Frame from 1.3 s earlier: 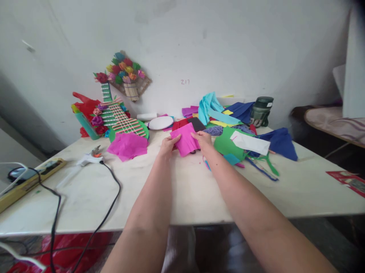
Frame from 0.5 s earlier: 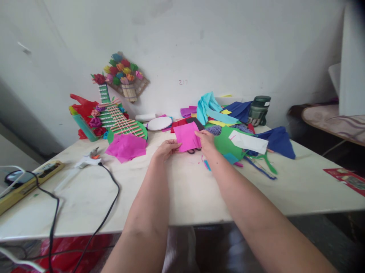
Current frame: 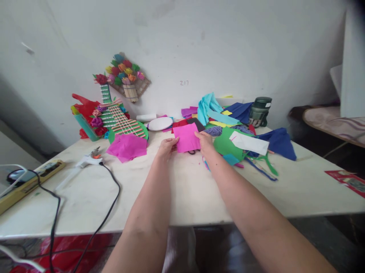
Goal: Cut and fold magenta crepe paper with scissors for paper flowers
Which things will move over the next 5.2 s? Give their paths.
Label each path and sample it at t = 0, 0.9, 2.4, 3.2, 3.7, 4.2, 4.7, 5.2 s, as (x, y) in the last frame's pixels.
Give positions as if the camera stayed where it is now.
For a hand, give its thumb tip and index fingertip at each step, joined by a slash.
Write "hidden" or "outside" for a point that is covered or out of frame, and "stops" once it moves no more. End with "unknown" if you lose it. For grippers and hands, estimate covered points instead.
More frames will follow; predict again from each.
magenta crepe paper square: (186, 137) (185, 135) (184, 140) (186, 137) (186, 138) (183, 138) (167, 134) (168, 135)
black-handled scissors: (193, 152) (193, 152) (193, 152) (193, 152) (193, 152) (193, 152) (190, 146) (193, 140)
left hand: (181, 138)/(178, 142) (174, 131)/(174, 138) (126, 145)/(126, 143) (177, 130)/(176, 139) (177, 131)/(173, 142) (177, 135)/(176, 139) (165, 131)/(165, 134) (165, 131)/(165, 135)

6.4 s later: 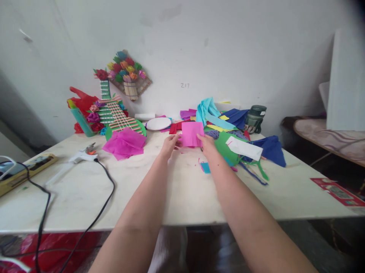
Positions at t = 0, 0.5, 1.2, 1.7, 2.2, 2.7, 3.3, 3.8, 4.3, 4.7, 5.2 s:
magenta crepe paper square: (193, 134) (200, 133) (200, 131) (187, 138) (189, 129) (188, 133) (188, 138) (189, 130) (193, 131) (191, 137) (184, 136)
long magenta crepe paper strip: (179, 141) (185, 140) (182, 139) (173, 137) (175, 131) (171, 140) (172, 135) (172, 132) (174, 137) (175, 140) (205, 137)
left hand: (181, 133)/(182, 138) (182, 147)/(183, 145) (167, 132)/(168, 134) (169, 133)/(165, 131) (171, 131)/(168, 131) (164, 134)/(162, 134) (165, 130)/(167, 130) (165, 130)/(167, 127) (164, 132)/(166, 129) (165, 134)/(165, 132) (174, 137)/(172, 137)
right hand: (196, 134)/(197, 133) (201, 133)/(202, 133) (203, 132)/(203, 131) (188, 137)/(187, 136) (194, 129)/(195, 130) (196, 132)/(197, 137) (188, 137)/(188, 135) (194, 130)/(195, 127) (200, 129)/(197, 129) (194, 133)/(195, 133) (191, 132)/(192, 131)

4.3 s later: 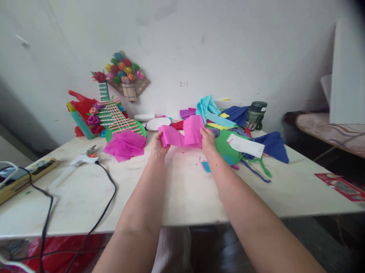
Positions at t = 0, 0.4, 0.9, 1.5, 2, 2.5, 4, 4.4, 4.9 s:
magenta crepe paper square: (193, 130) (191, 136) (184, 135) (182, 138) (182, 139) (181, 140) (179, 141) stops
long magenta crepe paper strip: (174, 136) (175, 140) (206, 136) (204, 137) stops
left hand: (164, 132)/(166, 129) (165, 134)/(164, 132) (174, 137)/(172, 137) (174, 137)/(174, 138) (172, 138)/(173, 138) (175, 134)/(176, 137) (174, 136)/(174, 138) stops
right hand: (199, 127)/(197, 128) (195, 132)/(195, 132) (191, 131)/(192, 131) (189, 136)/(191, 135) (189, 136)/(191, 137) (188, 136)/(189, 138) (187, 137)/(190, 140) (187, 138)/(189, 140) (187, 140)/(188, 137)

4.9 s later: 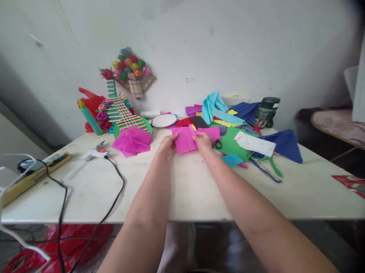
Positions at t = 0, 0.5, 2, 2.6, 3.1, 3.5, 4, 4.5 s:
magenta crepe paper square: (185, 140) (185, 141) (181, 143) (180, 144) (181, 145) (180, 144) stops
left hand: (180, 133)/(179, 135) (184, 134)/(181, 140) (173, 141)/(171, 142) (173, 142)/(171, 143) (171, 142)/(170, 143) stops

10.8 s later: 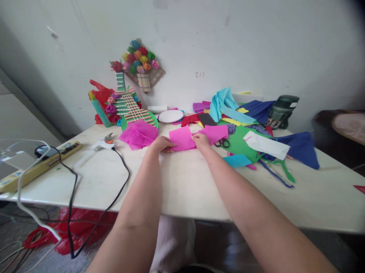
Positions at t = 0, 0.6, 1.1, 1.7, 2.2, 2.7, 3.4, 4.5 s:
magenta crepe paper square: (182, 138) (191, 131) (180, 136) (182, 137) (182, 136) (182, 140) stops
left hand: (180, 147)/(172, 145) (172, 124)/(172, 133) (177, 128)/(177, 128) (177, 135)/(177, 134) (176, 137)/(173, 138) (175, 140)/(170, 143) (173, 144)/(171, 143) (173, 142)/(176, 139)
right hand: (192, 137)/(190, 139) (193, 128)/(192, 130) (188, 130)/(187, 129) (189, 134)/(187, 129) (191, 135)/(187, 133) (190, 139)/(187, 137) (189, 141)/(186, 139) (188, 141)/(186, 138)

